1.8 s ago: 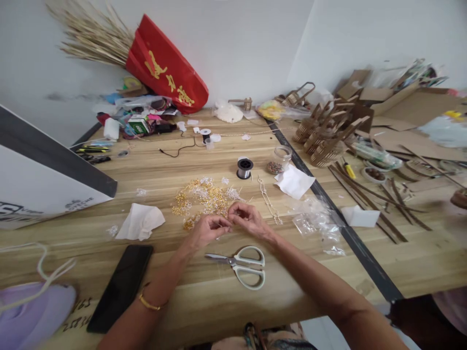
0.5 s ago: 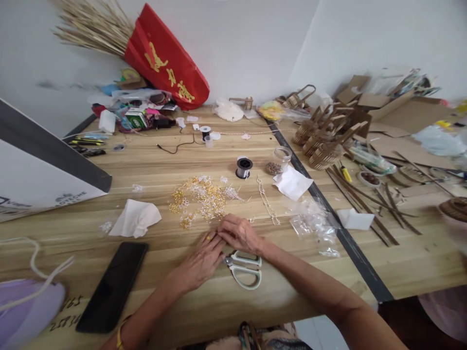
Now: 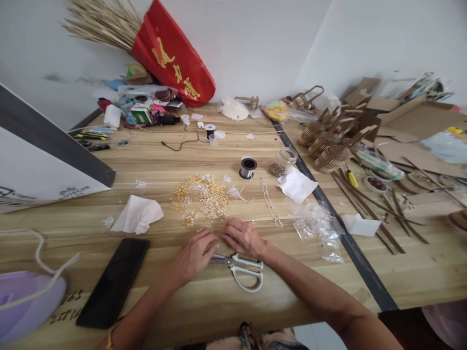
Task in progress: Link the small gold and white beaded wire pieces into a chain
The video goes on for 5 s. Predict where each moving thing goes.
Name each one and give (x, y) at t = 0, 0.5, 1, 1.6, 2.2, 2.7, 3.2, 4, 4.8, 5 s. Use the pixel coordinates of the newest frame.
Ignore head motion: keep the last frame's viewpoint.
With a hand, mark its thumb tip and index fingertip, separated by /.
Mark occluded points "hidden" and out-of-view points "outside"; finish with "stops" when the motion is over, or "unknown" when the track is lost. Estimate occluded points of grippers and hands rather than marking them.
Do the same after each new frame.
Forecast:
thin beaded wire strand: (220, 236) (223, 228) (233, 231) (236, 229) (223, 231) (219, 229) (224, 221) stops
left hand: (218, 244)/(219, 247) (223, 226)/(218, 239) (218, 228)/(215, 236) (215, 235)/(209, 240) (216, 234)/(215, 238) (218, 228)/(215, 233) (222, 220)/(219, 226) (226, 222)/(223, 226) (214, 211)/(213, 217) (209, 211)/(209, 213)
right hand: (224, 237)/(223, 238) (226, 232)/(225, 234) (239, 218)/(240, 217) (257, 228)/(257, 231) (226, 234)/(222, 228) (218, 232)/(220, 233) (225, 226)/(224, 227) (223, 227)/(223, 223) (228, 222)/(226, 225) (228, 221)/(226, 224)

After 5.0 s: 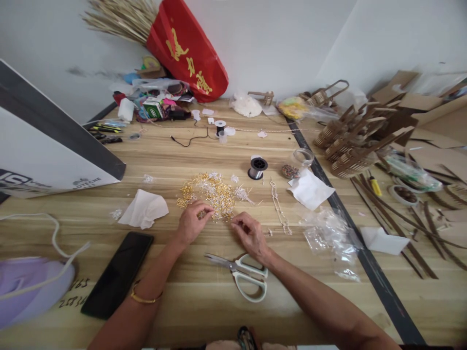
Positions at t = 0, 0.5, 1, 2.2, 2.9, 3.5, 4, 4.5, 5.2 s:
thin beaded wire strand: (231, 224) (233, 221) (226, 233) (226, 233) (229, 227) stops
small gold and white bead piece: hidden hidden (217, 220) (221, 219) (223, 222) (223, 222) (223, 223) stops
left hand: (214, 211)/(214, 214) (217, 222)/(217, 224) (217, 220)/(217, 224) (221, 220)/(220, 220) (226, 223)/(222, 225) (226, 224)/(222, 224) (227, 224)/(222, 225) (228, 226)/(223, 227) (228, 227)/(225, 227)
right hand: (233, 224)/(231, 227) (235, 222)/(233, 223) (228, 237)/(226, 240) (227, 238)/(225, 239) (232, 230)/(231, 233) stops

